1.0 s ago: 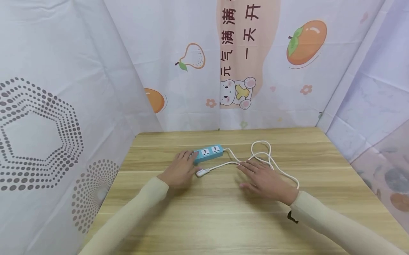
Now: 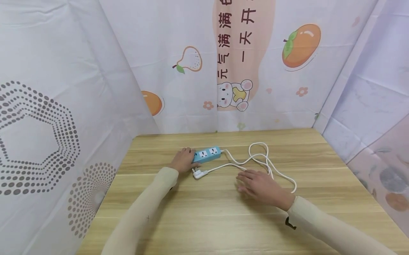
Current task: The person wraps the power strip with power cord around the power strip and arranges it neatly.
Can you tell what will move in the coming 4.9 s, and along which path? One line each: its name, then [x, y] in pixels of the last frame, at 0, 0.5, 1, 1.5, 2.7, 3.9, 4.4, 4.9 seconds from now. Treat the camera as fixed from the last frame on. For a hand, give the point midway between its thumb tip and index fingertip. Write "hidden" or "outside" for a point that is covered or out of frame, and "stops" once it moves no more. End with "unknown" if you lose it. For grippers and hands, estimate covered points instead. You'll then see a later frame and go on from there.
blue power strip with white cord: [206, 154] [206, 154] [206, 152] [205, 153] [215, 171] [215, 180] [215, 191] [217, 191]
left hand: [196, 160] [197, 160] [196, 159] [195, 161] [208, 175] [209, 184] [209, 196] [212, 195]
right hand: [238, 185] [236, 188] [236, 189] [235, 176] [230, 182] [228, 185] [230, 185] [233, 182]

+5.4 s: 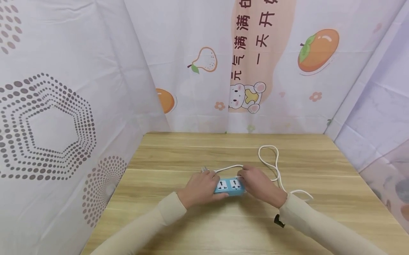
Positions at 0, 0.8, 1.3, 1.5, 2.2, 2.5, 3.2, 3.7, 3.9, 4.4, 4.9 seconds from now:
blue power strip with white cord: [227, 186] [219, 169] [217, 165] [218, 166] [218, 175] [222, 186] [225, 192] [225, 187] [225, 185] [221, 176] [219, 170]
left hand: [220, 191] [210, 176] [209, 172] [210, 172] [211, 181] [214, 191] [218, 196] [218, 192] [217, 189] [214, 183] [212, 178]

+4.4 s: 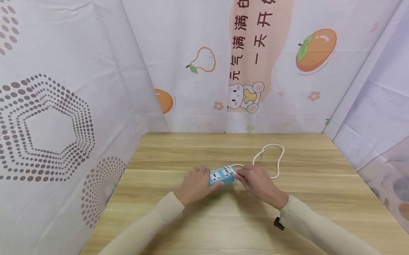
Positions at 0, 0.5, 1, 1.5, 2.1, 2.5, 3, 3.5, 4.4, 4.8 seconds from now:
blue power strip with white cord: [220, 176] [219, 170] [219, 171] [220, 170] [219, 176] [223, 189] [227, 197] [228, 191] [223, 182] [221, 171]
left hand: [213, 183] [211, 178] [212, 174] [214, 172] [215, 179] [217, 194] [219, 201] [221, 196] [217, 188] [213, 178]
right hand: [235, 180] [236, 181] [234, 182] [232, 184] [236, 183] [240, 183] [240, 190] [242, 182] [237, 180] [239, 179]

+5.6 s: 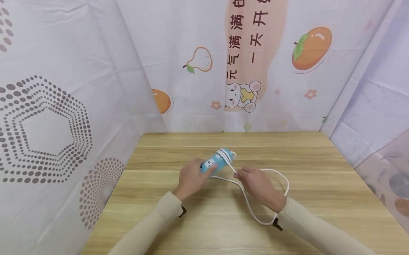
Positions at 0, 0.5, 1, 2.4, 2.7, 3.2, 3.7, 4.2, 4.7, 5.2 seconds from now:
blue power strip with white cord: [217, 161] [219, 163] [220, 165] [229, 198] [229, 190] [223, 175] [222, 172] [217, 165] [216, 163] [220, 165]
left hand: [211, 168] [213, 168] [215, 169] [222, 203] [223, 195] [217, 182] [215, 178] [209, 170] [210, 168] [215, 169]

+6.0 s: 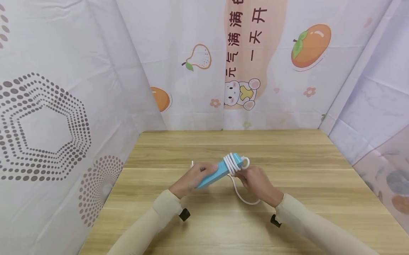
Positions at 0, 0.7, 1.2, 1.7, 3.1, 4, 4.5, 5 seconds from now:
blue power strip with white cord: [221, 170] [225, 191] [230, 198] [226, 186] [217, 164] [218, 163] [221, 166] [225, 174]
left hand: [217, 170] [218, 194] [220, 202] [221, 191] [209, 172] [212, 169] [215, 172] [220, 178]
right hand: [234, 176] [228, 185] [229, 184] [231, 178] [232, 180] [228, 181] [227, 182] [237, 178]

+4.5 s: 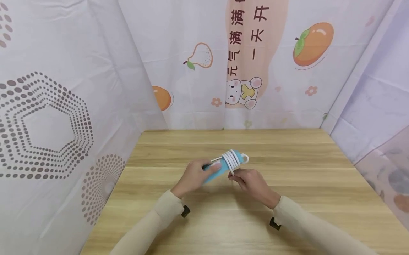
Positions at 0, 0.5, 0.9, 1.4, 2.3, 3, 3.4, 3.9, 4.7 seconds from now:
blue power strip with white cord: [222, 165] [227, 173] [230, 185] [233, 197] [228, 179] [220, 166] [220, 162] [221, 162] [224, 165]
left hand: [217, 171] [221, 177] [224, 188] [225, 199] [222, 184] [213, 174] [212, 170] [215, 168] [219, 167]
right hand: [229, 181] [238, 177] [231, 181] [233, 179] [235, 173] [233, 173] [235, 178] [233, 181] [229, 180]

